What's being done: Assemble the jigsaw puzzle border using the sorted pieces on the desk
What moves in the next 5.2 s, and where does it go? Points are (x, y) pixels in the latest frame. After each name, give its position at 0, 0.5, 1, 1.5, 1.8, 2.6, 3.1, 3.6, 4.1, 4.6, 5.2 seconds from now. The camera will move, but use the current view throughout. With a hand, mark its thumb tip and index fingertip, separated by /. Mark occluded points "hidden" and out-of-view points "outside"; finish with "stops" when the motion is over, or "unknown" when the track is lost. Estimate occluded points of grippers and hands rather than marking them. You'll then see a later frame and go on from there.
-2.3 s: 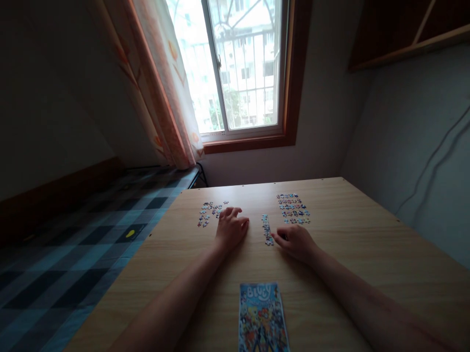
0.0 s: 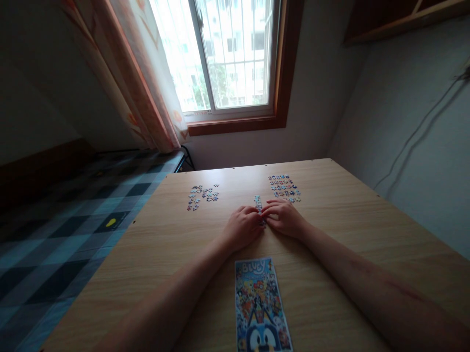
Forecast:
right hand: (267, 218)/(261, 219) (266, 218)/(262, 220) (266, 218)/(262, 219) (266, 218)/(261, 219) (265, 218)/(262, 220) (269, 213)/(266, 214) (268, 216)/(268, 217) (269, 217)/(270, 218) (269, 217)/(271, 219) (269, 218)/(270, 220) (274, 213)/(270, 213)

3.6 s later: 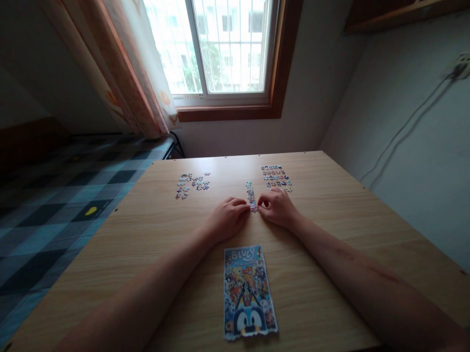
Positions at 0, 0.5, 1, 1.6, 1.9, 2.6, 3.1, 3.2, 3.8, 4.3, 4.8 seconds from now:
left hand: (247, 213)/(253, 211) (248, 213)/(254, 211) (248, 213)/(253, 211) (249, 213)/(253, 212) (250, 213)/(254, 212) (247, 216)/(252, 214) (245, 216)/(250, 215) (245, 217)/(251, 216) (200, 193)/(193, 185) (193, 194)/(192, 190) (195, 199)/(193, 193)

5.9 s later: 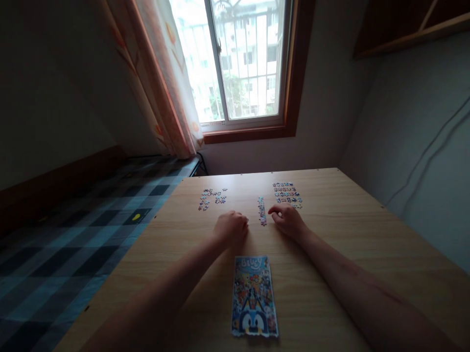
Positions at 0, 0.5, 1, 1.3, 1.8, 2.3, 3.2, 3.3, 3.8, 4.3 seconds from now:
small blue-purple jigsaw piece: hidden (255, 231) (255, 230) (256, 231) (257, 230) (262, 230) (264, 225) (264, 225) (264, 223) (265, 228)
left hand: (245, 225)/(243, 228) (254, 227)/(253, 227) (252, 222)/(253, 225) (256, 229)/(252, 231) (252, 229)/(254, 231) (258, 230)/(260, 230) (263, 227)/(266, 228) (264, 227)/(265, 229) (264, 227)/(266, 228) (258, 224)/(262, 226)
right hand: (274, 214)/(268, 216) (274, 215)/(269, 217) (272, 218)/(266, 218) (268, 219)/(263, 219) (268, 219)/(264, 220) (269, 217)/(263, 216) (267, 221)/(263, 222) (266, 221)/(262, 222) (266, 220)/(263, 221) (271, 218)/(272, 221)

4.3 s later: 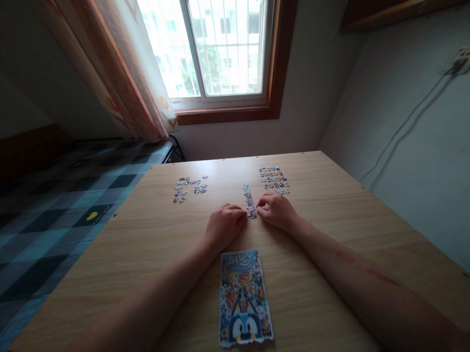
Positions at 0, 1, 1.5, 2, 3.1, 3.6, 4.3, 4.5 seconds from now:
left hand: (245, 215)/(249, 217) (249, 217)/(251, 220) (245, 218)/(249, 220) (243, 220)/(248, 223) (243, 218)/(247, 219) (241, 219)/(243, 222) (210, 204)/(202, 194) (210, 212)/(204, 212)

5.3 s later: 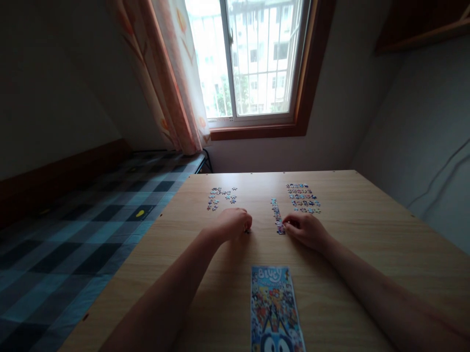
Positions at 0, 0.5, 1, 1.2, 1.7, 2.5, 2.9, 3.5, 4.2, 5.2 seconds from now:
small blue and white jigsaw piece: (248, 231) (254, 231) (255, 230) (257, 230) (272, 230) stops
left hand: (239, 229)/(249, 231) (248, 234)/(249, 233) (249, 232)/(252, 231) (253, 232)/(257, 230) (268, 230)/(272, 227) (274, 229)/(277, 229) (273, 226)/(275, 226) (269, 225)/(273, 227) (270, 226)/(272, 229) (266, 226)/(270, 216)
right hand: (286, 225)/(284, 226) (287, 224)/(284, 225) (283, 223)/(279, 221) (282, 224)/(276, 217) (281, 226)/(274, 216) (281, 226)/(274, 221) (281, 224)/(275, 217) (281, 225)/(275, 216) (280, 227)/(275, 217) (289, 221)/(278, 213)

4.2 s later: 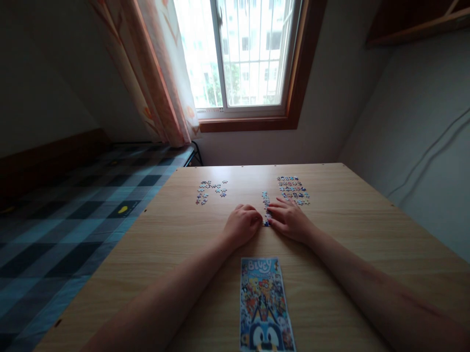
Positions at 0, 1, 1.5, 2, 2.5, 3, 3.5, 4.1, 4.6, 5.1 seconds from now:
small dark jigsaw piece: hidden hidden hidden (193, 181) (181, 212) (242, 212) (249, 212) (243, 222) (244, 222) (258, 223)
left hand: (259, 220)/(262, 222) (256, 219)/(259, 210) (188, 180)/(190, 179) (192, 184)/(190, 183) (180, 225)/(177, 213) (238, 225)/(237, 210) (245, 210)/(251, 212) (241, 216)/(247, 218) (241, 221)/(244, 222) (254, 222)/(256, 221)
right hand: (269, 220)/(265, 211) (279, 214)/(268, 207) (278, 213)/(268, 210) (280, 212)/(268, 204) (278, 212)/(267, 207) (277, 212)/(266, 208) (278, 212)/(267, 208) (273, 217)/(267, 216) (268, 221)/(266, 223) (268, 223)/(264, 223)

